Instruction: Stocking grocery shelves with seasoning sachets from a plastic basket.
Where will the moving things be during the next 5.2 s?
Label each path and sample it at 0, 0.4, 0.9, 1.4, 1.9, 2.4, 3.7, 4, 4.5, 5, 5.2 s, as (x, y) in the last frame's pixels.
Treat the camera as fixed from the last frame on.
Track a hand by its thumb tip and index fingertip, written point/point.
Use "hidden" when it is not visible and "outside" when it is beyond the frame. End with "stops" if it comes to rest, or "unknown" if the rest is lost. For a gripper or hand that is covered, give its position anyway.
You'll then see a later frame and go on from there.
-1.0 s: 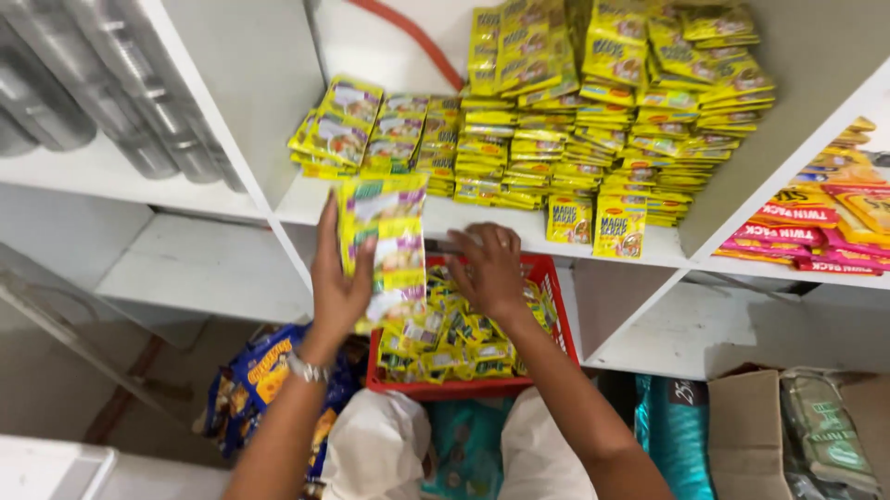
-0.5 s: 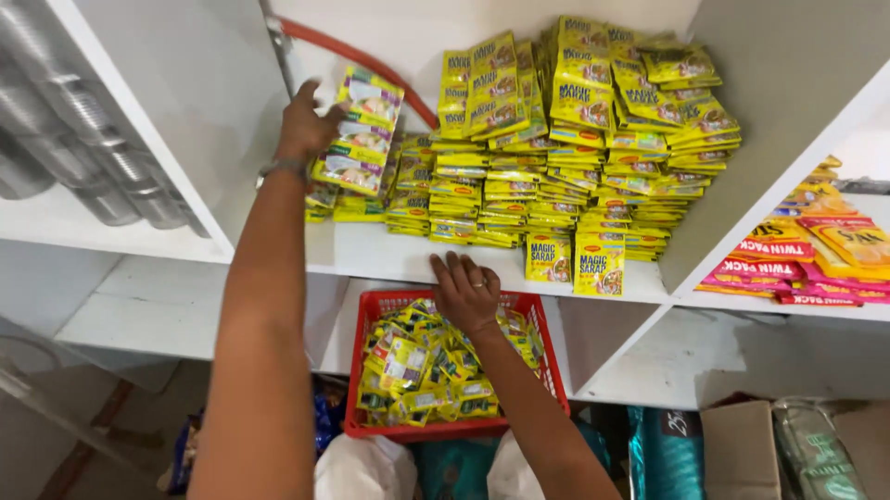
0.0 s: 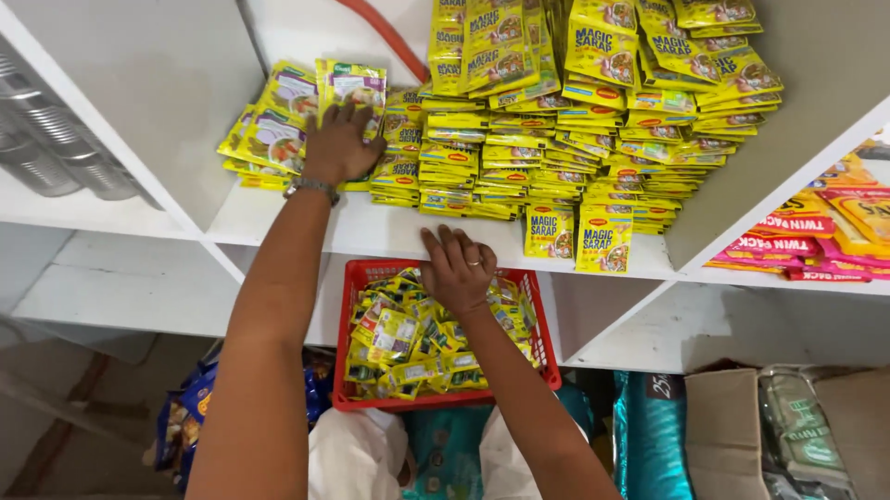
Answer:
yellow and purple sachet strip: (352, 114) (348, 109) (354, 100) hidden hidden hidden hidden hidden (389, 136) (389, 136) hidden
yellow and light blue sachet strip: hidden hidden hidden hidden hidden hidden (420, 387) (422, 403) (355, 308) (357, 124) (361, 124)
left hand: (383, 142)/(365, 109) (371, 105)/(351, 66) (386, 108)/(366, 80) (421, 382)/(418, 347) (434, 446)/(426, 380) (436, 448)/(427, 379) (411, 400)/(412, 385) (421, 414)/(395, 390) (348, 321)/(307, 270) (342, 126)/(328, 91) (335, 139)/(340, 128)
right hand: (431, 253)/(427, 228) (425, 256)/(424, 231) (430, 251)/(430, 224) (466, 322)/(459, 301) (423, 349)/(426, 322) (442, 321)/(454, 293) (448, 396)/(454, 372) (436, 401)/(446, 371) (430, 308)/(430, 276) (438, 282)/(435, 253) (437, 278)/(434, 250)

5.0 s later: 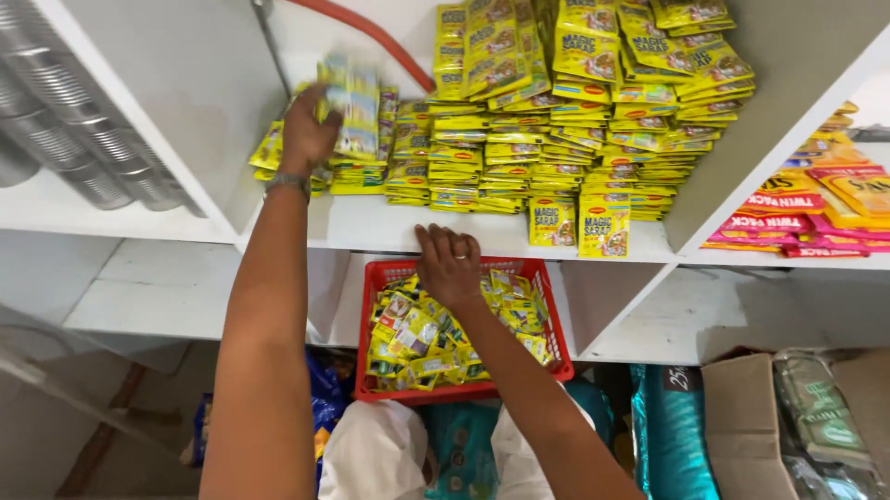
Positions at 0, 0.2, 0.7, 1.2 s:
small stack of yellow sachet strips: (275, 147) (275, 147) (299, 123) (289, 114)
left hand: (338, 113)/(326, 81) (334, 127)/(339, 118) (343, 188)/(315, 132) (315, 152)/(280, 118)

